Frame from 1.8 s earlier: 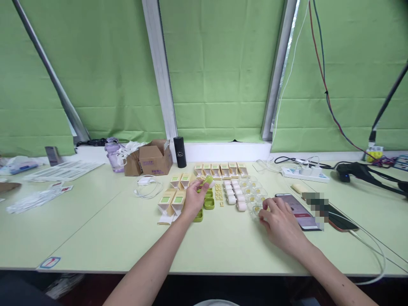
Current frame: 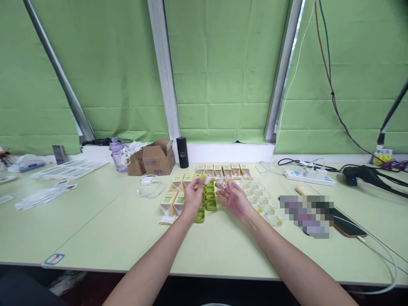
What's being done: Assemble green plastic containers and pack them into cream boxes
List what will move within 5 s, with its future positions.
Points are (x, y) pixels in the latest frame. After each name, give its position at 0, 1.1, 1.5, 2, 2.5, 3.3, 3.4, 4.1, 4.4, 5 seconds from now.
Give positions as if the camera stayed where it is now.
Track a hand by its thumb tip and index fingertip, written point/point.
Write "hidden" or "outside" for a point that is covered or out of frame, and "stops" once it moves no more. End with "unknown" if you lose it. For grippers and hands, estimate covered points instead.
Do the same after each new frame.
green plastic lid: (205, 178) (207, 179) (208, 180) (211, 182) (213, 184) (216, 185) (216, 185) (218, 185) (221, 183) (224, 183)
clear plastic container body: (221, 184) (217, 186) (216, 188) (217, 189) (217, 192) (216, 192) (216, 192) (218, 191) (221, 189) (224, 188)
left hand: (204, 178)/(206, 179) (205, 178)/(207, 180) (207, 179)/(208, 182) (212, 182)/(212, 184) (213, 184)/(213, 186) (213, 183)/(212, 179) (212, 183)/(212, 179) (218, 190)/(215, 181) (214, 188)/(214, 179) (214, 189)/(215, 181)
right hand: (226, 181)/(226, 182) (220, 187)/(220, 182) (219, 190)/(220, 183) (219, 191)/(219, 183) (217, 192)/(220, 186) (215, 195)/(219, 182) (216, 193)/(219, 182) (219, 189)/(221, 182) (225, 186)/(224, 177) (229, 184)/(226, 181)

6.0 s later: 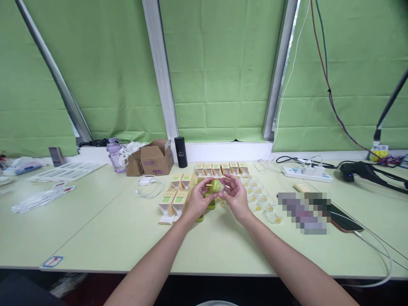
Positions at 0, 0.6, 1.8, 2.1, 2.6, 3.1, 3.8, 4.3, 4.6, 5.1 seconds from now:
green plastic lid: (217, 184) (219, 194) (225, 209) stops
clear plastic container body: (221, 188) (224, 195) (225, 216) stops
cream cardboard box: (199, 169) (199, 169) (199, 169) (199, 169) (199, 169) (199, 169) (199, 163) (215, 162) (223, 163) (229, 173)
left hand: (219, 195)/(215, 179) (219, 201)/(221, 188) (229, 221)/(227, 209) (213, 191)/(215, 190) (203, 178)/(203, 182) (211, 174)/(205, 181) (203, 168)/(201, 161) (210, 203)/(215, 182) (210, 212)/(217, 193) (214, 188)/(209, 171)
right hand: (217, 193)/(226, 176) (237, 180)/(237, 174) (238, 178)/(235, 177) (239, 178)/(235, 177) (239, 178)/(235, 178) (238, 178)/(234, 178) (235, 178)/(232, 177) (226, 167)/(227, 169) (227, 166)/(226, 171) (225, 181)/(227, 170)

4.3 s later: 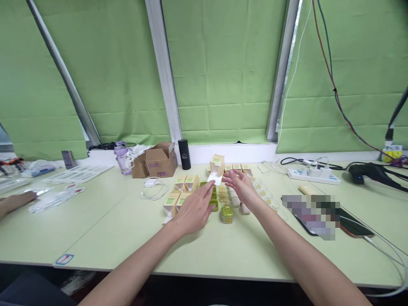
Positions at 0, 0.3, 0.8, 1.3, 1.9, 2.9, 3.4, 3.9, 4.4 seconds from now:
cream cardboard box: (217, 165) (226, 166) (231, 175) (224, 189) (212, 188) (217, 175) stops
left hand: (213, 205)/(218, 185) (213, 213)/(220, 195) (217, 190)/(212, 173) (213, 186)/(217, 179) (216, 192)/(209, 178) (213, 183)/(210, 173) (219, 192)/(214, 176) (219, 191)/(217, 179) (218, 190)/(217, 180)
right hand: (229, 169)/(230, 171) (229, 168)/(229, 173) (227, 183)/(230, 172) (237, 186)/(236, 172) (235, 189)/(231, 179) (229, 193)/(222, 182) (230, 189)/(227, 179) (226, 192)/(223, 181) (226, 192)/(224, 181)

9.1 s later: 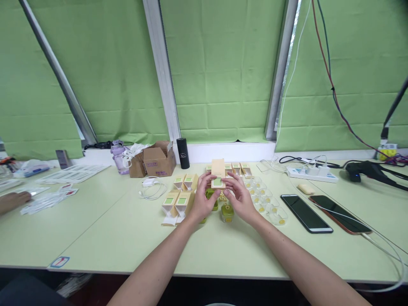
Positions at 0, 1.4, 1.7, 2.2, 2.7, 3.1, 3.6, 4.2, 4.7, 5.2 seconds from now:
green plastic lid: (227, 210) (231, 210) (239, 210) stops
clear plastic container body: (227, 218) (231, 218) (239, 219) (239, 219) (240, 219) (240, 219) (239, 218) (239, 218) hidden hidden
cream cardboard box: (218, 173) (213, 188) (223, 210) (223, 215) (226, 214) (225, 214) (222, 217) (223, 220) (223, 213) (224, 215)
left hand: (220, 189)/(217, 178) (214, 195)/(209, 183) (218, 217)/(217, 200) (215, 211)/(217, 202) (218, 201)/(220, 194) (216, 198)/(216, 200) (218, 201)/(216, 201) (219, 206)/(216, 204) (212, 206)/(217, 205) (217, 200)/(218, 205)
right hand: (224, 190)/(222, 181) (233, 217)/(230, 210) (242, 216)/(238, 209) (242, 216)/(238, 210) (242, 217)/(238, 210) (242, 217)/(239, 211) (243, 216)/(240, 212) (233, 220)/(237, 205) (232, 217)/(229, 193) (235, 218)/(229, 193)

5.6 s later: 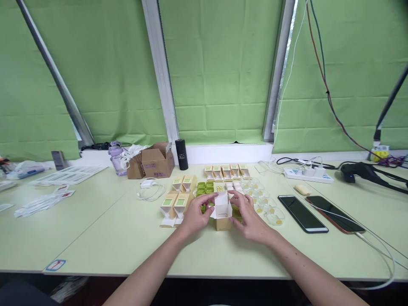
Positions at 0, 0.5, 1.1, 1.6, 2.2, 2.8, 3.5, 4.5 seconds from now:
green plastic lid: (237, 213) (237, 211) (241, 194) (225, 194) (227, 199) (223, 209) (222, 213) (223, 215)
clear plastic container body: hidden (237, 220) (241, 202) (223, 202) (225, 206) (223, 216) hidden hidden
right hand: (234, 218)/(228, 194) (243, 218)/(236, 210) (242, 200)/(240, 190) (228, 202)/(223, 188) (229, 206)/(223, 193) (228, 217)/(225, 211) (224, 210)/(224, 215) (238, 200)/(231, 195)

